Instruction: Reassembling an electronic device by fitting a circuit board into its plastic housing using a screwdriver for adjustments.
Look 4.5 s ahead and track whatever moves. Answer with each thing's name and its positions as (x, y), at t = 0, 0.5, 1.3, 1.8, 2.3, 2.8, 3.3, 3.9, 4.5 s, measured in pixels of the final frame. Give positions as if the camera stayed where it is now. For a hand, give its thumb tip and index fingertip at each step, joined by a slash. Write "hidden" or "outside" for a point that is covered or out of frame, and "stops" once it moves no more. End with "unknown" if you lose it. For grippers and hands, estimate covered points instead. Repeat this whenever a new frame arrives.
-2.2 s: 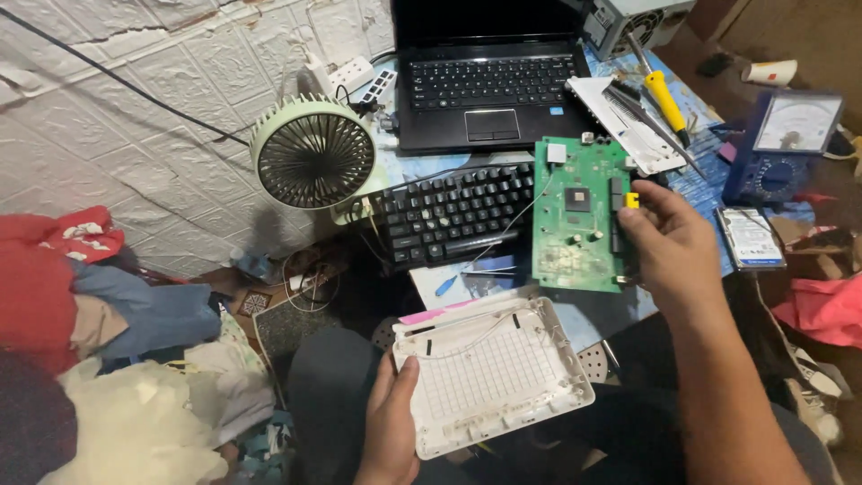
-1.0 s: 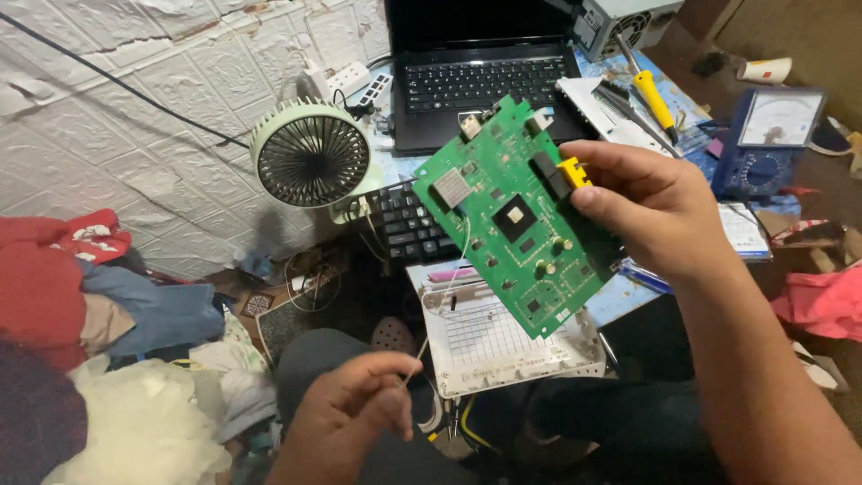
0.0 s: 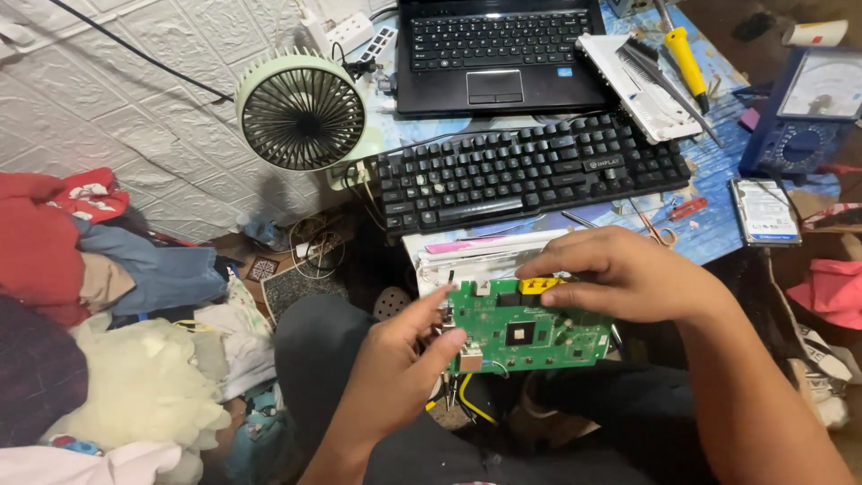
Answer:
green circuit board: (525, 327) (543, 373) (499, 327) (506, 317) (514, 312) (515, 305) (509, 301) stops
white plastic housing with antennas: (496, 276) (496, 276) (496, 276) (496, 276) (509, 302) (510, 300) (507, 297) stops
left hand: (456, 330)/(443, 287) (444, 367)/(444, 336) (420, 331)/(430, 306) (440, 322)/(416, 275) (454, 305)/(437, 270) (455, 300)/(438, 267) (464, 356)/(430, 284) (454, 356)/(422, 299) (452, 353)/(422, 300)
right hand: (546, 301)/(520, 277) (602, 343)/(582, 295) (567, 368)/(556, 326) (574, 362)/(567, 327) (582, 357)/(573, 319) (578, 350)/(574, 315) (574, 348)/(571, 313) (570, 340)/(576, 310) (568, 336)/(574, 308)

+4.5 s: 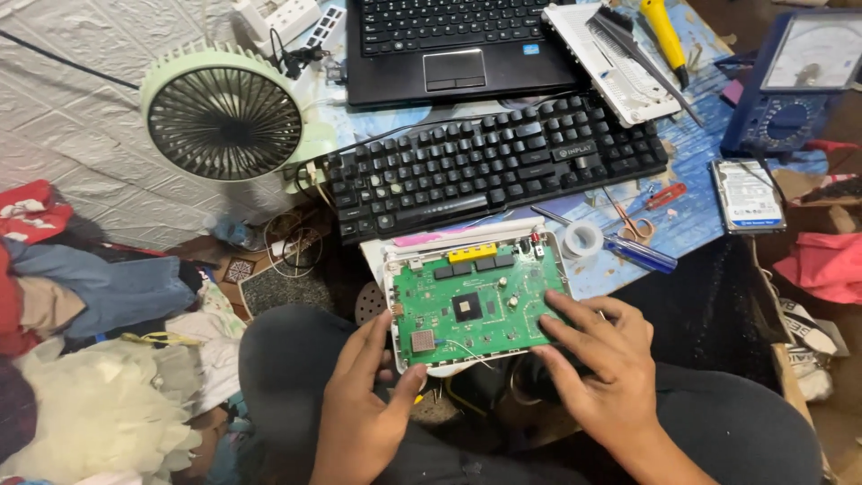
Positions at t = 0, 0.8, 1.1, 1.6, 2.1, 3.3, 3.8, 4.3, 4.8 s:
left hand: (417, 369)/(385, 311) (424, 371)/(398, 315) (420, 368)/(402, 328) (431, 373)/(389, 289) (436, 377)/(390, 254) (431, 367)/(402, 279) (427, 356)/(402, 275) (428, 354)/(389, 258) (413, 339)/(371, 271)
right hand: (537, 347)/(542, 318) (542, 345)/(553, 325) (537, 341)/(547, 323) (542, 339)/(552, 320) (542, 336)/(553, 316) (546, 328)/(548, 303) (562, 328)/(551, 306) (561, 328)/(554, 308) (569, 318)/(567, 296)

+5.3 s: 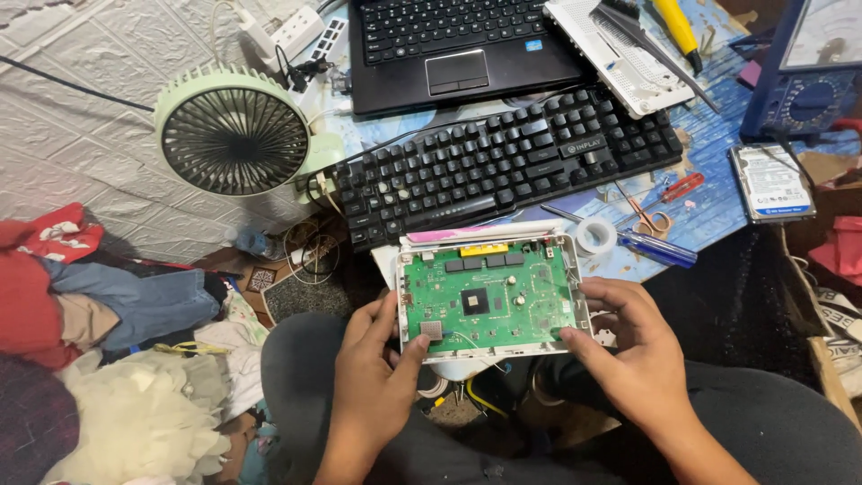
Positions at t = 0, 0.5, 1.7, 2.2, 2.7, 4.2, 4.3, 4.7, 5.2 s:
green circuit board: (486, 299) (485, 301) (486, 287) (519, 294) (516, 295) (482, 286) (481, 287) (478, 289) (485, 292)
small red-handled screwdriver: (677, 190) (677, 190) (677, 190) (677, 190) (677, 190) hidden hidden (599, 334) (598, 345)
left hand: (420, 337)/(397, 289) (425, 316)/(405, 279) (555, 366)/(526, 301) (521, 317)/(519, 290) (543, 342)/(548, 299) (536, 331)/(543, 298) (545, 349)/(550, 303) (553, 367)/(556, 290) (553, 345)/(540, 266)
right hand: (568, 331)/(580, 292) (574, 324)/(583, 303) (578, 319)/(584, 290) (586, 309)/(586, 289) (638, 287)/(631, 276) (708, 222)/(684, 209) (694, 301)/(658, 278) (654, 353)/(620, 330) (648, 377)/(621, 342)

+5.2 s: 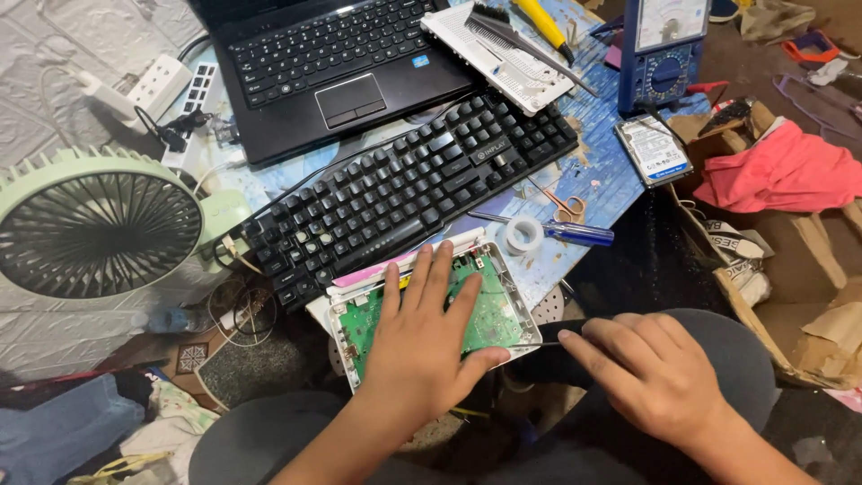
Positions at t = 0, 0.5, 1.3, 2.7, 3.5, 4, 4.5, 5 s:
green circuit board: (431, 318) (436, 318) (451, 315) (443, 327) (451, 328) (451, 329) stops
small red-handled screwdriver: (550, 344) (553, 353) (574, 336) hidden (504, 261) (503, 264) (507, 275) (510, 280)
left hand: (510, 352)/(477, 276) (500, 355)/(472, 268) (502, 355)/(475, 274) (484, 376)/(473, 292) stops
right hand: (601, 360)/(569, 333) (585, 353)/(573, 348) (615, 349)/(592, 338) (527, 283)/(532, 281) (469, 244)/(493, 235) (468, 245)/(493, 239) (480, 251)/(502, 248) (487, 252)/(516, 250)

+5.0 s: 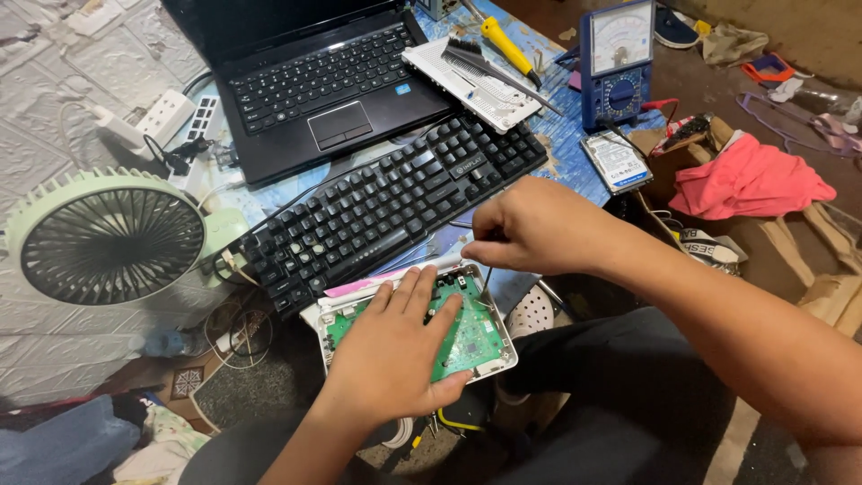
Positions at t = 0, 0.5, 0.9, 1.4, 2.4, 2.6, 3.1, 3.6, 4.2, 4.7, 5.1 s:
white plastic housing with antennas: (418, 330) (417, 332) (419, 332) (421, 330) (421, 329) (421, 333) (413, 334) (424, 317) (422, 317) (424, 316) (430, 314)
small red-handled screwdriver: (488, 278) (484, 283) hidden hidden (575, 331) (556, 331) (536, 330) (538, 324) (541, 316) hidden hidden
left hand: (468, 375)/(457, 295) (469, 376)/(457, 294) (468, 377)/(457, 298) (474, 376)/(457, 299) (467, 368)/(456, 296) (466, 372)/(460, 299) (455, 367)/(445, 347) (463, 319)/(453, 312) (438, 305)/(444, 316) (449, 333)/(459, 305) (416, 333)/(437, 275)
right hand: (466, 254)/(492, 251) (463, 267)/(481, 260) (444, 272)/(466, 265) (451, 271)/(475, 259) (556, 315)/(559, 326) (520, 354)/(519, 330) (501, 336)/(504, 313) (509, 308)/(501, 288) (509, 307)/(502, 295) (511, 310)/(509, 295) (513, 308)/(511, 288)

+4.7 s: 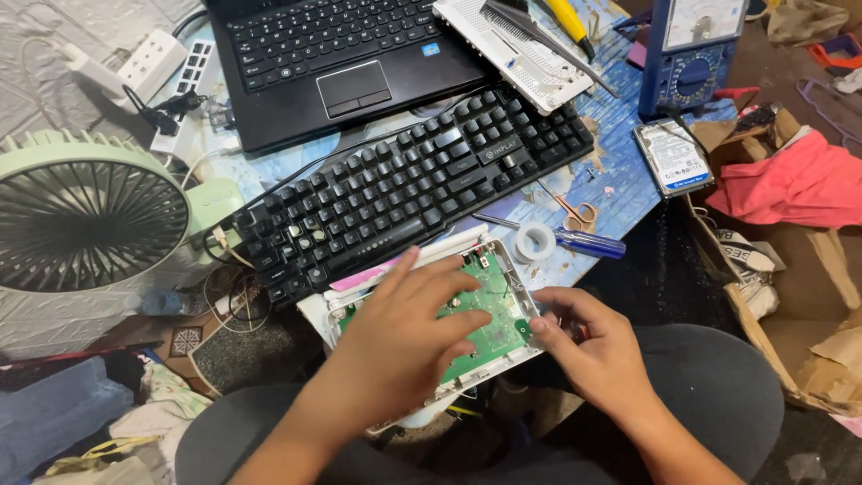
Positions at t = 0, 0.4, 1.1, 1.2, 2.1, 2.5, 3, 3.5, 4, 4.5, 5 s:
left hand: (463, 348)/(479, 320) (426, 341)/(456, 281) (520, 303)/(492, 287) (520, 297)/(497, 285) (492, 285)/(479, 300) (496, 278)/(493, 286) (482, 287)/(477, 304) (494, 287)/(477, 296) (499, 295)/(484, 297) (491, 292)/(475, 298) (466, 290)/(477, 295)
right hand: (534, 322)/(533, 303) (537, 321)/(535, 295) (527, 294)/(527, 283) (526, 292)/(525, 285) (527, 296)/(521, 289) (530, 302)/(517, 295) (523, 315)/(514, 307) (525, 312)/(527, 307) (522, 302)/(520, 299) (524, 301)/(523, 298) (526, 309)/(515, 299)

